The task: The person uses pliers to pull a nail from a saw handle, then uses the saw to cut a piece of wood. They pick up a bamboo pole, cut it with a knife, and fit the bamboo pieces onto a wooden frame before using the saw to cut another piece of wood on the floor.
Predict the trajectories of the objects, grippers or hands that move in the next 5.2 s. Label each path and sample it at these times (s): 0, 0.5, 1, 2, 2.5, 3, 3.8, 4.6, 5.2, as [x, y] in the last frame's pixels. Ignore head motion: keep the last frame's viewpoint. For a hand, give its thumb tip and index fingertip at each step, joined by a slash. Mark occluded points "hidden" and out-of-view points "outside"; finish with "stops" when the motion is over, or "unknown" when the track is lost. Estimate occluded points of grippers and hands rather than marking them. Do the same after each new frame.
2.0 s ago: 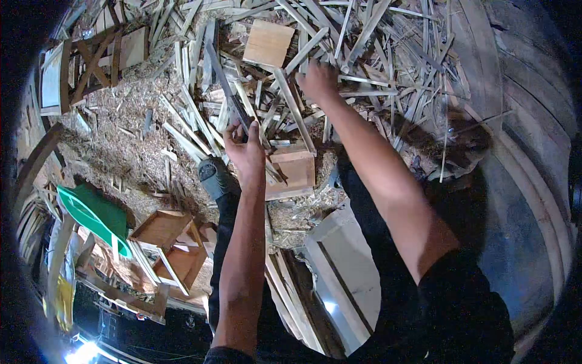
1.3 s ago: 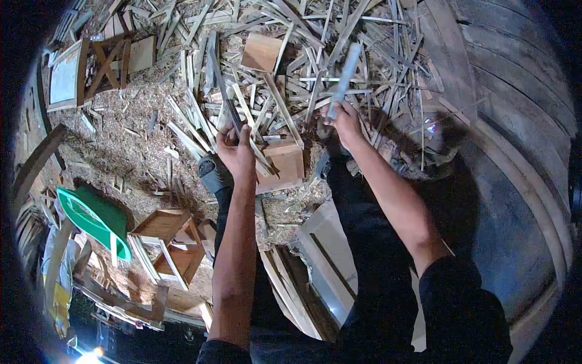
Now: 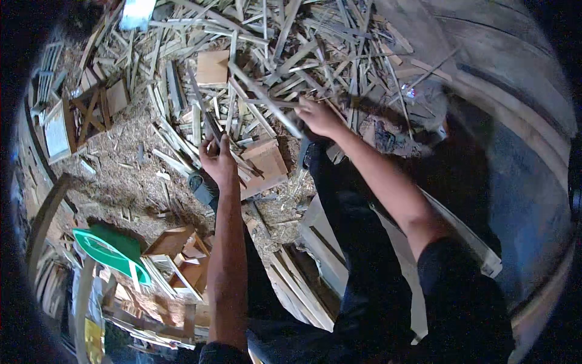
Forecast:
dark hand saw: [206, 114] [244, 95] [272, 62] [279, 46] [236, 90] [147, 117] [135, 176] [142, 164] [148, 184]
weathered grey wood slat: hidden hidden hidden [341, 38] [298, 50] [157, 139] hidden hidden hidden
left hand: [223, 136]/[213, 136] [255, 136]/[243, 129] [285, 100]/[274, 96] [297, 79]/[286, 79] [245, 107]/[233, 106] [170, 156]/[178, 149] [138, 199]/[135, 188] [144, 183]/[143, 174] [149, 200]/[148, 191]
right hand: [295, 109]/[296, 107] [311, 122]/[315, 120] [336, 96]/[339, 94] [351, 64]/[350, 72] [308, 77]/[311, 78] [198, 170]/[200, 163] [174, 125]/[179, 116] [165, 77]/[157, 72] [195, 118]/[187, 117]

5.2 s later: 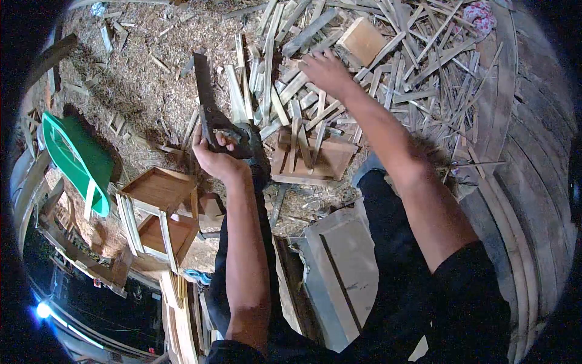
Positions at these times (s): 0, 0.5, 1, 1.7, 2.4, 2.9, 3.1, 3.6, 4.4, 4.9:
dark hand saw: [211, 114] [219, 143] [254, 143] [255, 134] [261, 132] [276, 116] [280, 114] [289, 96] [326, 112] outside
short pale wooden strip: [382, 53] [382, 53] [382, 53] [382, 53] [382, 53] [382, 53] [382, 53] [396, 44] [443, 72] outside
thin light wooden stick: hidden hidden hidden [327, 124] [356, 118] [367, 132] [367, 132] [367, 132] hidden hidden
left hand: [199, 138]/[201, 123] [213, 171]/[214, 157] [248, 175]/[245, 162] [244, 158]/[243, 145] [248, 156]/[245, 142] [263, 145]/[263, 129] [265, 143]/[265, 127] [276, 131]/[275, 113] [312, 162]/[320, 138] outside
right hand: [315, 74]/[305, 65] [329, 99]/[327, 87] [343, 107]/[354, 108] [330, 130]/[339, 120] [365, 93]/[367, 91] [376, 85]/[377, 80] [375, 98]/[374, 94] [384, 55]/[389, 57] [450, 88]/[425, 83] outside/[344, 360]

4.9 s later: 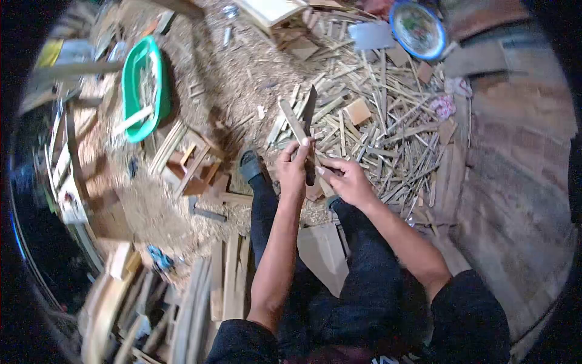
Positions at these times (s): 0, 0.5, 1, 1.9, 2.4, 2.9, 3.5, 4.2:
dark hand saw: [309, 118] [201, 191] [146, 202] [143, 196] [158, 180] stops
short pale wooden strip: [303, 141] [193, 206] [136, 190] [166, 157] [160, 152] stops
left hand: [306, 142]/[312, 141] [205, 205]/[213, 203] [146, 210]/[151, 208] [150, 191]/[151, 193] [158, 171]/[159, 174] stops
right hand: [320, 171]/[319, 165] [217, 222]/[223, 222] [151, 197]/[154, 198] [179, 140]/[181, 141] stops

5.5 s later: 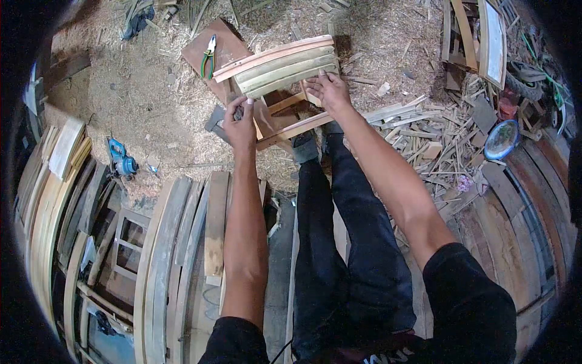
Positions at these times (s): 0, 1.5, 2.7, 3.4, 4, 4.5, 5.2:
dark hand saw: [238, 113] [230, 126] outside outside [417, 352] [448, 341] [454, 164]
short pale wooden strip: [291, 81] [298, 101] outside outside [406, 361] [430, 269] hidden
left hand: [250, 100]/[247, 99] [249, 130]/[245, 129] outside outside [409, 363]/[414, 355] [417, 288]/[414, 264] [454, 186]/[443, 199]
right hand: [320, 70]/[313, 75] [321, 88]/[317, 87] outside outside [412, 356]/[412, 349] [432, 352]/[435, 336] [513, 284]/[523, 256]

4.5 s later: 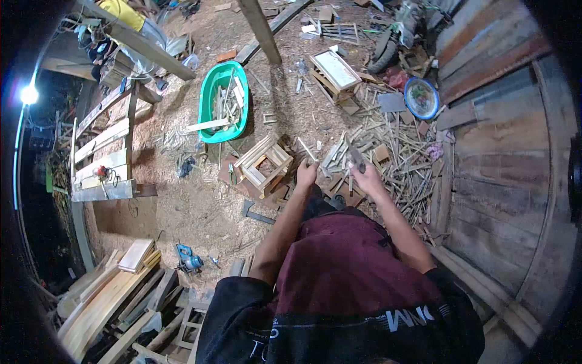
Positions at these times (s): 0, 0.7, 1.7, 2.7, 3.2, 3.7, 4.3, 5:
dark hand saw: [356, 157] [271, 123] [271, 103] [180, 105] [137, 224] [144, 295] [129, 304] [80, 248]
long greenish bamboo strip: [259, 80] [259, 80] [264, 87] [184, 112] [146, 233] [157, 297] [144, 300] [90, 232]
left hand: [314, 161]/[308, 158] [275, 127]/[280, 132] [281, 105]/[282, 108] [201, 102]/[202, 104] [153, 218]/[153, 208] [155, 286]/[153, 282] [135, 299]/[135, 291] [85, 244]/[87, 243]
right hand: [350, 168]/[353, 167] [290, 113]/[287, 110] [269, 94]/[272, 93] [225, 78]/[225, 89] [178, 169]/[168, 165] [171, 240]/[149, 230] [145, 246]/[137, 242] [89, 206]/[90, 209]

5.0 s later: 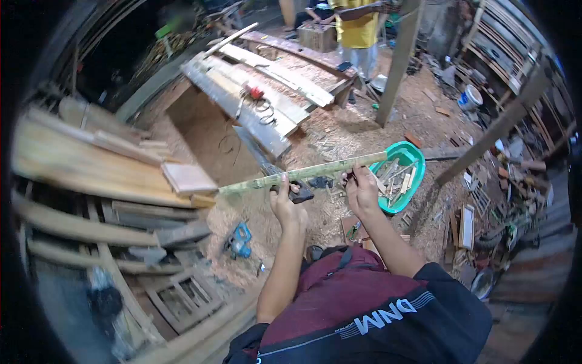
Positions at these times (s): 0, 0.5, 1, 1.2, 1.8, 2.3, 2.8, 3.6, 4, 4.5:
dark hand saw: [268, 167] [302, 158] [364, 189] [381, 191] [425, 244] [398, 283] [376, 283] [379, 273] stops
long greenish bamboo strip: [305, 173] [413, 199] [356, 214] [377, 211] [399, 243] [388, 221] [384, 245] [388, 254] [387, 252] [377, 252]
left hand: [284, 175]/[283, 176] [308, 170]/[306, 172] [352, 217]/[352, 211] [375, 217]/[377, 209] [404, 248]/[402, 251] [392, 224]/[388, 228] [385, 245]/[386, 247] [395, 251]/[396, 252] [396, 244]/[396, 234] [385, 249]/[386, 240]
right hand: [359, 165]/[355, 168] [445, 201]/[441, 195] [391, 204]/[389, 199] [410, 217]/[414, 213] [399, 252]/[397, 248] [384, 275]/[380, 279] [369, 280]/[363, 283] [379, 261]/[378, 260] [379, 254]/[375, 255] [364, 253]/[361, 253]

